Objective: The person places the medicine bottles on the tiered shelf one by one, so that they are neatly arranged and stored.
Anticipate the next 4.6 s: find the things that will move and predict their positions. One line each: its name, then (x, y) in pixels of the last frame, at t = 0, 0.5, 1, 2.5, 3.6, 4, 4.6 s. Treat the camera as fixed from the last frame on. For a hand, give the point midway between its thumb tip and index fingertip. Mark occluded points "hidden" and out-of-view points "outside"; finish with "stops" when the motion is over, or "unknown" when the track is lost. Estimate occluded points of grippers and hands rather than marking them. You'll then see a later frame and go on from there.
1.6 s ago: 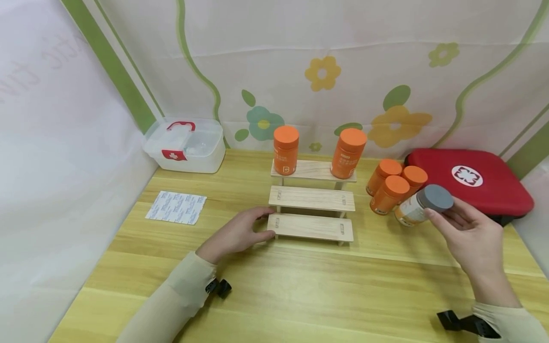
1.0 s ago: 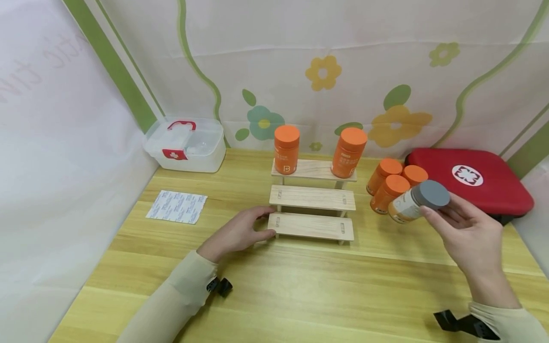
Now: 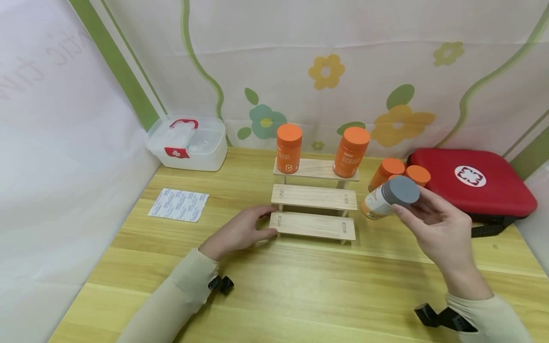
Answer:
white bottle with gray cap: (389, 196) (371, 193) (358, 188) (313, 181) (293, 178) (289, 178) (288, 179)
right hand: (405, 199) (386, 193) (370, 189) (322, 179) (296, 173) (291, 174) (303, 183)

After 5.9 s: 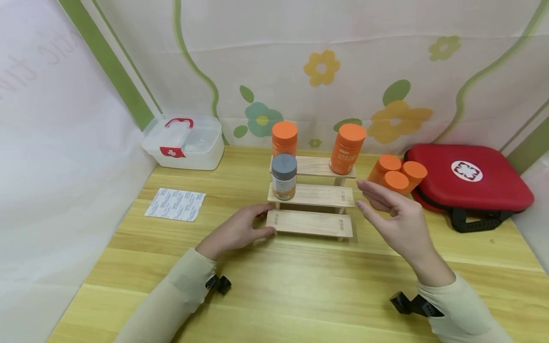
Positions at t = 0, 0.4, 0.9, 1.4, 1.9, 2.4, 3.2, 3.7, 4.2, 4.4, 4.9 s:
right hand: (362, 198) (379, 198) (394, 200) (406, 198) (404, 192) (397, 187) (394, 186) (395, 187) (400, 188) (402, 187) (405, 185)

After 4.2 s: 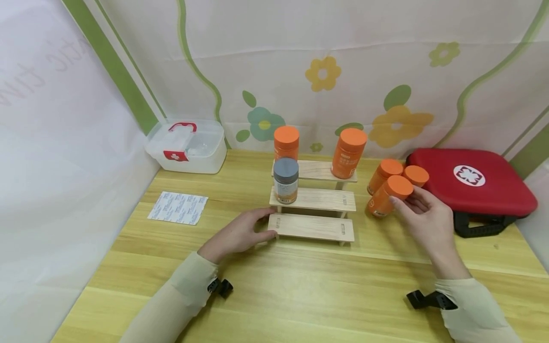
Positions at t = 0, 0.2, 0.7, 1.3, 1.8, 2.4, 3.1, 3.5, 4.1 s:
orange medicine bottle: (389, 195) (391, 195) (392, 191) (386, 187) (374, 183) (362, 182) (353, 183) (348, 185) (348, 185)
right hand: (402, 192) (404, 192) (407, 189) (400, 185) (387, 181) (374, 179) (361, 180) (354, 181) (364, 191)

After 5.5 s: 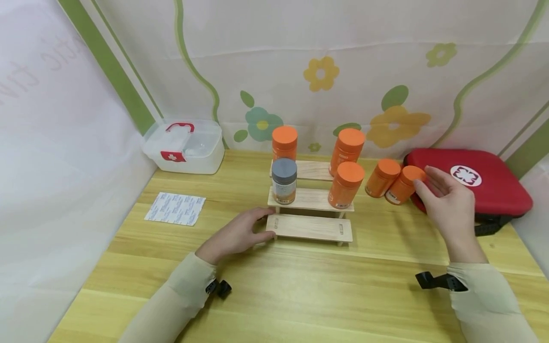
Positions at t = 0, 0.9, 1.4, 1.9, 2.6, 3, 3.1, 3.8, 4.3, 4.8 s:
orange medicine bottle: (405, 185) (403, 183) (403, 183) (406, 186) (407, 192) (408, 198) (408, 200) (401, 207) (384, 212) (360, 213)
right hand: (425, 173) (418, 172) (417, 174) (421, 179) (425, 188) (426, 195) (425, 196) (419, 204) (402, 209) (378, 211)

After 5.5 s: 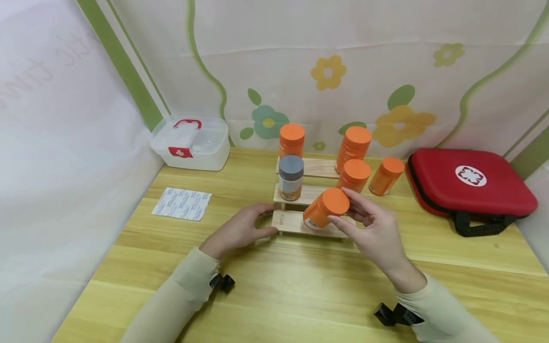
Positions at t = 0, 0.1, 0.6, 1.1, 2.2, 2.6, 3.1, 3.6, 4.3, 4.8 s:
orange medicine bottle: (325, 209) (321, 208) (303, 207) (295, 208) (289, 207) stops
right hand: (338, 207) (333, 206) (312, 205) (301, 205) (292, 207) (294, 208) (304, 211) (321, 218) (361, 215) (390, 209)

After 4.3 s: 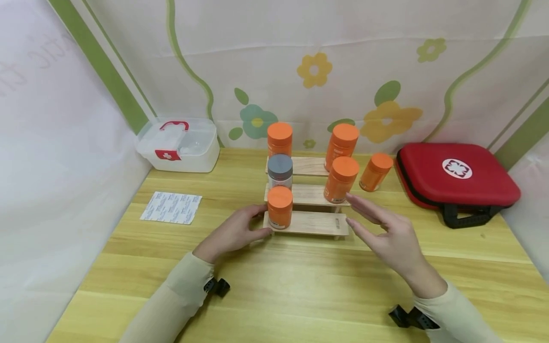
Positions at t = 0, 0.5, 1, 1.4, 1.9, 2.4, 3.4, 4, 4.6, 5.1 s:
right hand: (351, 213) (379, 205) (389, 191) (393, 184) (392, 173) (387, 166) (383, 164) (384, 166) (388, 170) (392, 173)

